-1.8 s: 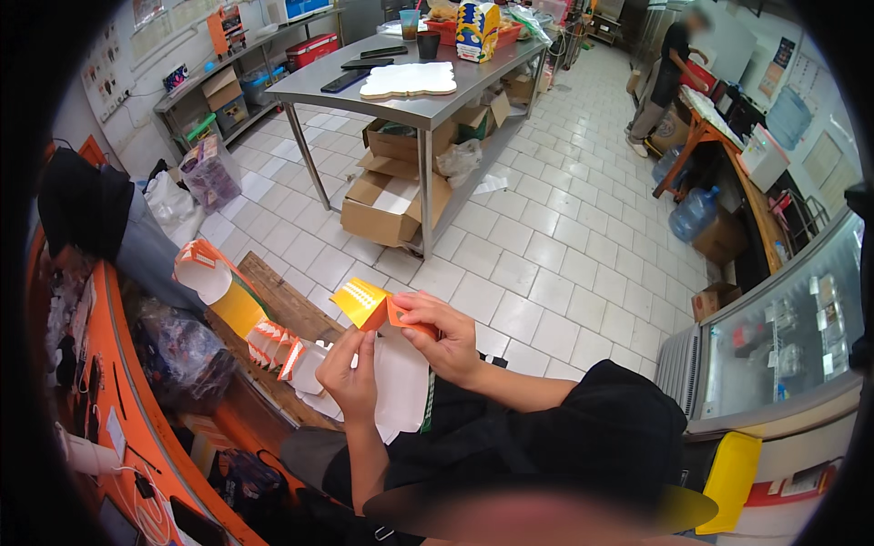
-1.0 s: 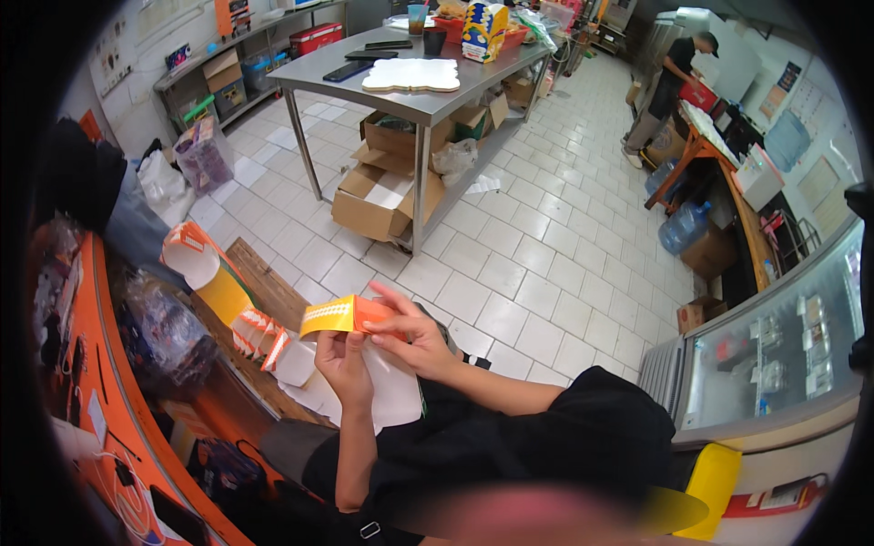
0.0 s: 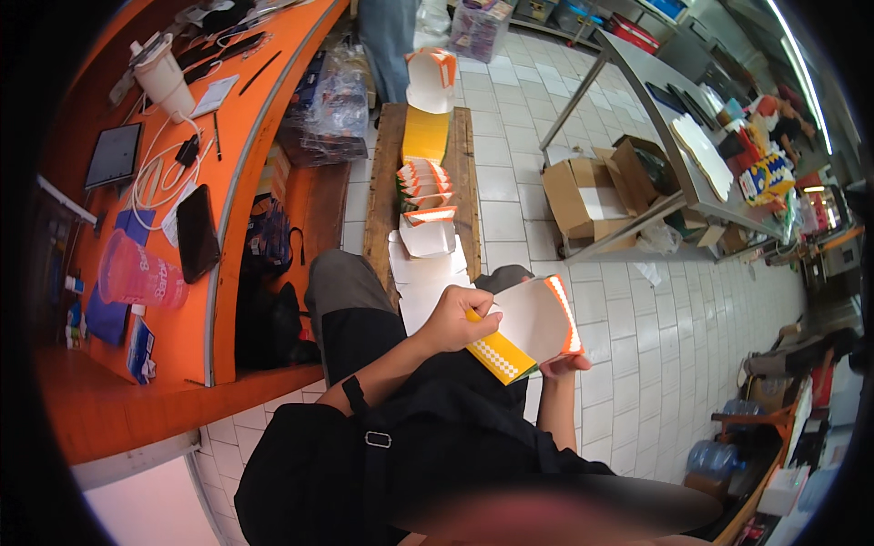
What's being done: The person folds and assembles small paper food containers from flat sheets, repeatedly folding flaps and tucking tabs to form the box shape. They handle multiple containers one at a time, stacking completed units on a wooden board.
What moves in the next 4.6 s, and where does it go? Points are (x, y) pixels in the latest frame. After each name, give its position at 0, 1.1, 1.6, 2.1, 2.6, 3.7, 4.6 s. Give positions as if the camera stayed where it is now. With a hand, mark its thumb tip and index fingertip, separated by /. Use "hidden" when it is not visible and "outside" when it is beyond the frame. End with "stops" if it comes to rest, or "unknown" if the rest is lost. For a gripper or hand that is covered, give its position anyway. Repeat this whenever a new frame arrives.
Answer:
orange, yellow and green paper food box: (526, 328) (455, 333) (466, 312) (448, 254) (436, 223) stops
orange, yellow and green paper food box: (430, 284) (430, 284) (430, 284) (430, 284) (430, 284) (430, 284) (512, 301)
left hand: (496, 316)/(464, 319) (454, 302)/(448, 307) (434, 296)/(431, 275) (417, 248)/(414, 227) (422, 253)/(411, 213) (403, 236)/(398, 215) (443, 325)/(442, 320)
right hand: (584, 362)/(548, 285) (490, 304)/(485, 318) (476, 299)/(479, 301) (463, 238)/(469, 247) (448, 213)/(450, 216) (439, 226)/(451, 202) (468, 303)/(478, 287)

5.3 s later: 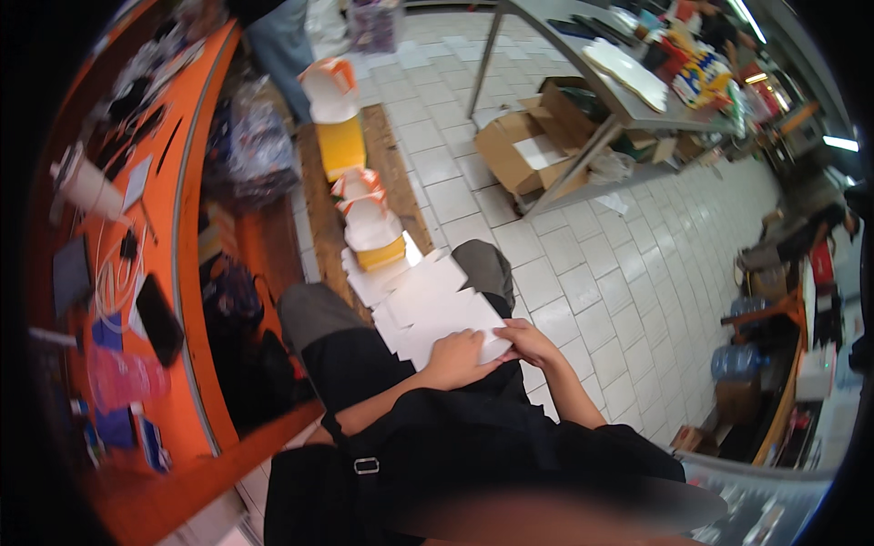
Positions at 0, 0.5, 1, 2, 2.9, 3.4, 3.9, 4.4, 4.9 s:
orange, yellow and green paper food box: (440, 311) (469, 301) (464, 287) (485, 257) (453, 284) (436, 255) (445, 274) (450, 284) (435, 266)
left hand: (493, 361)/(475, 347) (509, 332)/(505, 319) (508, 352)/(502, 352) (512, 329)/(513, 312) (513, 318)/(511, 305) (462, 272)/(488, 265) (453, 267)/(453, 259) (477, 277)/(467, 250) (477, 278)/(469, 265)
right hand: (496, 327)/(490, 334) (527, 329)/(518, 330) (521, 335)/(516, 341) (529, 331)/(524, 330) (510, 306)/(505, 280) (503, 302)/(492, 289) (501, 294)/(497, 282) (503, 280)/(500, 270) (483, 310)/(491, 276)

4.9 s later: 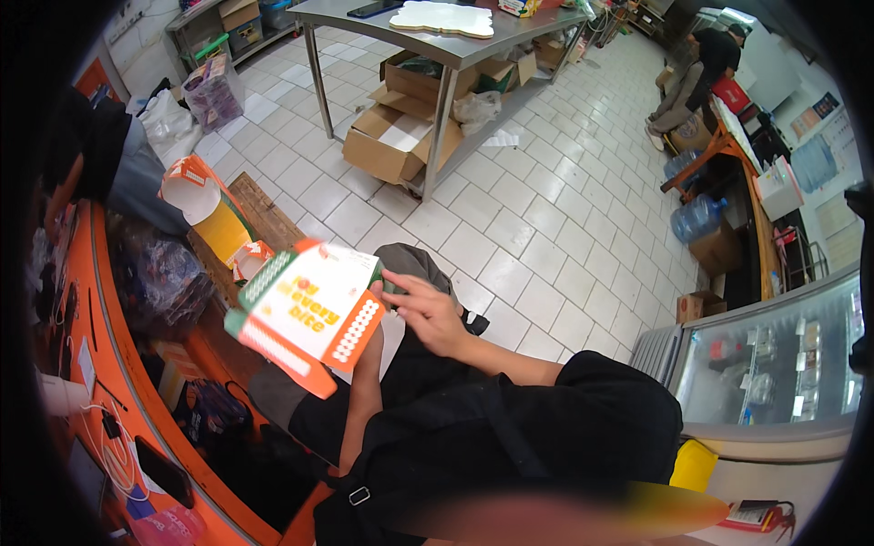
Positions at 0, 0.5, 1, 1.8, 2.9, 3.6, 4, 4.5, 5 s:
orange, yellow and green paper food box: (321, 307) (371, 261) (379, 336) (347, 334) (398, 275) (397, 295) (374, 316) (374, 316) (354, 329)
left hand: (381, 289)/(370, 280) (409, 320)/(395, 290) (346, 300)/(334, 301) (365, 302)/(352, 290) (427, 337)/(408, 341) (435, 346)/(434, 338) (428, 325)/(425, 325) (427, 331)/(421, 320) (416, 328)/(409, 317)
right hand: (397, 316)/(384, 283) (403, 297)/(386, 281) (395, 299)/(381, 284) (379, 298)/(362, 292) (436, 268)/(425, 284) (430, 309)/(428, 313) (435, 320)/(432, 320) (435, 324)/(430, 326) (428, 323)/(424, 324)

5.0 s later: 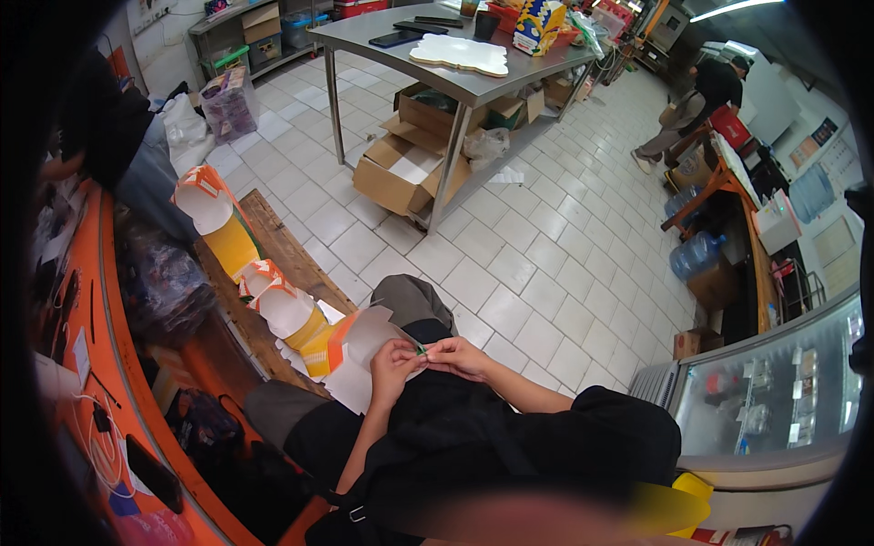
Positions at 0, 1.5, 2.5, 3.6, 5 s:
orange, yellow and green paper food box: (358, 355) (304, 347) (348, 363) (360, 369) (329, 353)
left hand: (419, 357)/(413, 347) (388, 325)/(372, 308) (368, 325)/(379, 320) (385, 331)/(391, 332) (376, 323)/(377, 320)
right hand: (431, 354)/(427, 354) (409, 331)/(402, 323) (389, 328)/(384, 321) (401, 329)/(395, 323) (386, 331)/(388, 318)

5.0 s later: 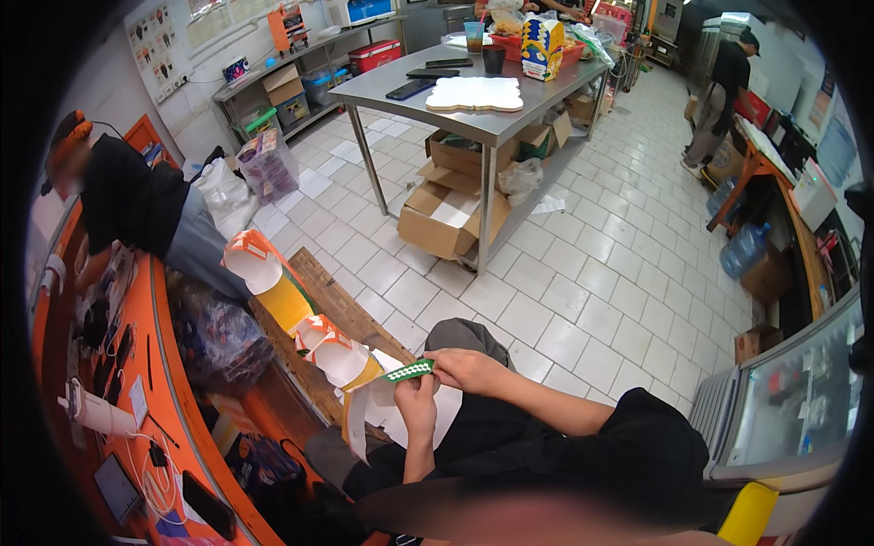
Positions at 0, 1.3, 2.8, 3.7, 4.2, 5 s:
orange, yellow and green paper food box: (382, 399) (375, 390) (440, 356) (423, 419) (425, 420) (404, 391)
left hand: (426, 369)/(427, 365) (429, 371)/(410, 360) (465, 396)/(465, 389) (448, 416)/(443, 409) (425, 393)/(417, 386) (396, 409)/(385, 373)
right hand: (435, 376)/(436, 364) (437, 374)/(435, 360) (467, 327)/(461, 332) (438, 377)/(431, 387) (427, 381)/(422, 388) (427, 373)/(399, 356)

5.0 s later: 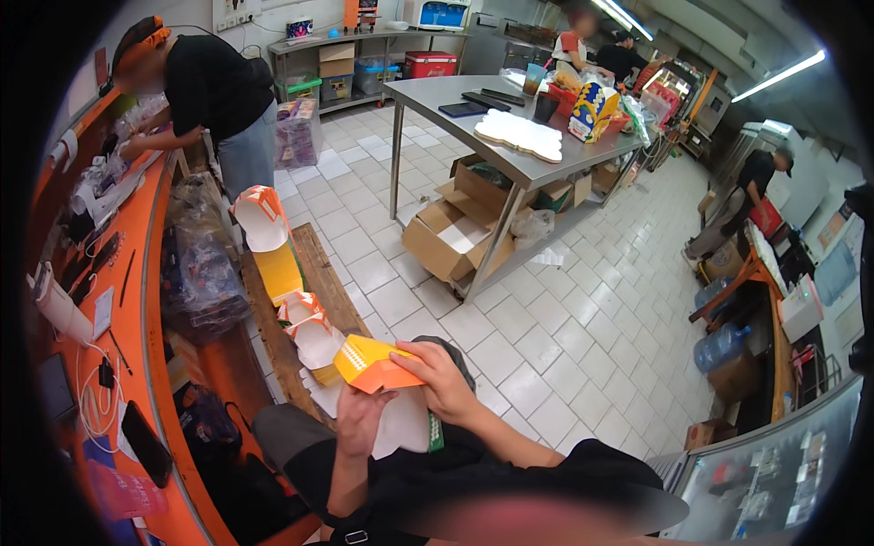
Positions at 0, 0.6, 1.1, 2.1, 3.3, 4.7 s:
orange, yellow and green paper food box: (386, 389) (374, 402) (353, 388) (355, 414) (406, 395) (378, 440)
left hand: (375, 405)/(372, 367) (335, 384)/(330, 381) (380, 394)/(374, 387) (390, 399)/(372, 388) (385, 427)/(361, 417) (355, 429)/(352, 396)
right hand: (412, 378)/(392, 354) (397, 402)/(382, 388) (395, 389)/(390, 379) (397, 396)/(386, 389) (443, 357)/(436, 336) (390, 404)/(378, 404)

